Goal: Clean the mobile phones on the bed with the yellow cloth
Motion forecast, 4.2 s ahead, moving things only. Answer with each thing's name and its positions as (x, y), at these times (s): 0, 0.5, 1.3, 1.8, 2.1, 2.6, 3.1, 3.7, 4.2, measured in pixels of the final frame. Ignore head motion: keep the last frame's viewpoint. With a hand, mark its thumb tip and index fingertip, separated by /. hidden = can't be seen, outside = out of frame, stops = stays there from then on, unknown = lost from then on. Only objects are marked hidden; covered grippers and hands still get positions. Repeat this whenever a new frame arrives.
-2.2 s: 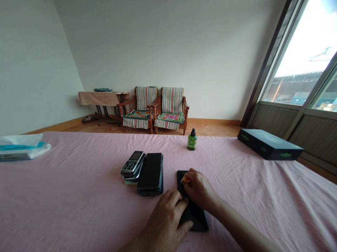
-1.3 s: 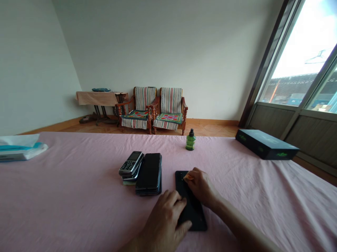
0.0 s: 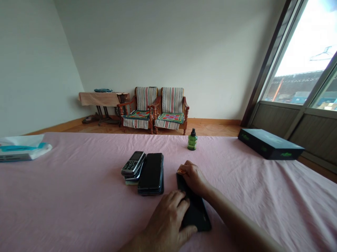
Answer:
yellow cloth: (181, 172) (190, 173) (192, 172) (202, 202) (210, 225) (190, 177) (183, 187) (189, 206) (191, 189)
dark blue smartphone: (193, 200) (193, 200) (194, 199) (193, 199) (193, 199) (193, 200) (193, 210) (193, 200) (193, 200)
left hand: (195, 231)/(193, 203) (195, 232)/(193, 202) (195, 232)/(193, 202) (194, 234)/(193, 202) (192, 232)/(193, 202) (193, 232)/(193, 202) (195, 233)/(197, 207) (192, 239)/(186, 188) (192, 238)/(185, 181)
right hand: (185, 172)/(181, 176) (194, 176)/(190, 180) (195, 174)/(192, 179) (206, 204)/(202, 212) (207, 224)/(203, 232) (194, 177)/(188, 181) (186, 189)/(184, 197) (195, 208)/(184, 215) (195, 190)/(188, 194)

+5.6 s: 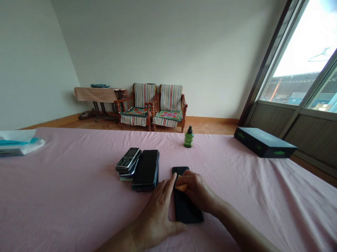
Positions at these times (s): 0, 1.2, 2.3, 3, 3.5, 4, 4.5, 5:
yellow cloth: (181, 185) (181, 208) (189, 193) (190, 189) (191, 180) (194, 185) (203, 209) (203, 215)
dark blue smartphone: (187, 196) (185, 186) (188, 193) stops
left hand: (183, 230)/(177, 174) (182, 227)/(178, 176) (185, 232)/(181, 185) (188, 229)/(183, 187) stops
right hand: (185, 189)/(177, 193) (185, 210)/(174, 218) (196, 201)/(186, 202) (198, 195)/(188, 198) (196, 186)/(189, 188) (198, 191)/(192, 192) (210, 216)/(200, 224) (208, 220)/(198, 229)

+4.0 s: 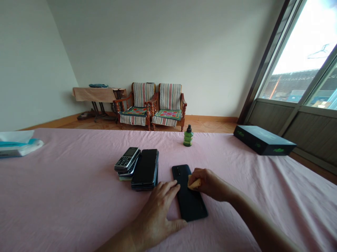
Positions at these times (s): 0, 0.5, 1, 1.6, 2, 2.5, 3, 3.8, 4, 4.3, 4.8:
yellow cloth: (194, 183) (202, 207) (202, 213) (204, 199) (192, 175) (190, 168) (202, 184) (206, 191) (207, 186) (193, 194) (203, 184)
dark blue smartphone: (189, 192) (188, 192) (188, 192) (189, 192) (189, 192) (189, 192) (190, 192) (189, 191) (188, 188) (175, 184) (179, 191)
right hand: (198, 189)/(191, 191) (209, 214)/(199, 222) (207, 218)/(197, 227) (210, 206)/(200, 210) (195, 178)/(189, 180) (189, 168)/(188, 170) (201, 186)/(198, 188) (200, 183)/(199, 183) (201, 179)/(199, 180) (193, 191)/(190, 191) (198, 174)/(197, 179)

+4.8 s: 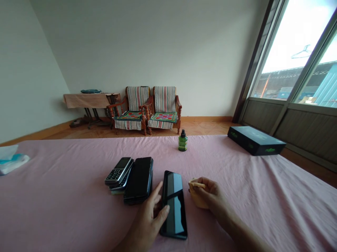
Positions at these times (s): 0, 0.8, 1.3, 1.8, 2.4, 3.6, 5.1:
yellow cloth: (197, 194) (197, 195) (203, 187) (223, 175) (220, 177) (245, 168) (209, 188)
dark blue smartphone: (173, 203) (173, 200) (180, 185) (193, 188) (196, 195) (215, 166) (222, 169)
left hand: (171, 205)/(162, 183) (171, 200)/(171, 187) (178, 185)/(179, 167) (205, 210)/(211, 187) (199, 229)/(194, 190) (215, 184)/(206, 162) (145, 199)/(142, 182)
right hand: (192, 184)/(192, 188) (192, 188)/(192, 193) (199, 181)/(198, 184) (221, 166)/(218, 168) (216, 169)/(215, 171) (247, 160)/(239, 159) (210, 180)/(207, 179)

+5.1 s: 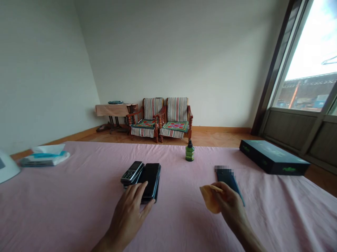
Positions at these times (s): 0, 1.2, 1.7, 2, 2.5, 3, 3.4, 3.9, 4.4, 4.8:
yellow cloth: (211, 198) (208, 196) (210, 193) (209, 194) (206, 196) (190, 196) (186, 195) (182, 195) (181, 194) (178, 199)
black smartphone: (150, 180) hidden hidden hidden (190, 210) (189, 213) (191, 215) (190, 219) (190, 220) (191, 215)
right hand: (212, 190)/(210, 190) (214, 192)/(208, 192) (216, 190)/(211, 189) (215, 191)/(209, 190) (209, 196)/(205, 197) (192, 202)/(187, 207) (191, 199)/(181, 199) (187, 196)/(177, 196) (186, 196)/(177, 197) (183, 199)/(175, 202)

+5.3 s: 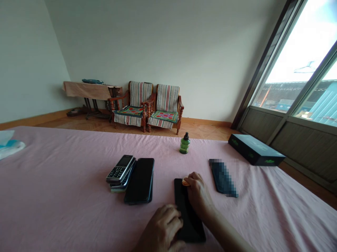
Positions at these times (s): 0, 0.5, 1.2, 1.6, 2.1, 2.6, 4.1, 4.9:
yellow cloth: (185, 182) (183, 181) (176, 180) (176, 182) (193, 194) (189, 204) (184, 227) (206, 251)
black smartphone: (188, 209) (189, 210) (188, 211) (189, 212) (189, 208) (187, 207) (188, 198) (190, 209)
left hand: (183, 249)/(188, 229) (181, 246)/(186, 228) (183, 248)/(187, 229) (183, 247)/(186, 228) (181, 244)/(188, 227) (179, 242)/(189, 227) (178, 241)/(178, 190) (178, 243)/(183, 198)
right hand: (192, 184)/(183, 186) (187, 182)/(179, 187) (183, 180)/(175, 184) (184, 181)/(176, 184) (199, 196)/(191, 199) (194, 207)/(185, 211) (189, 228)/(173, 230) (203, 248)/(195, 250)

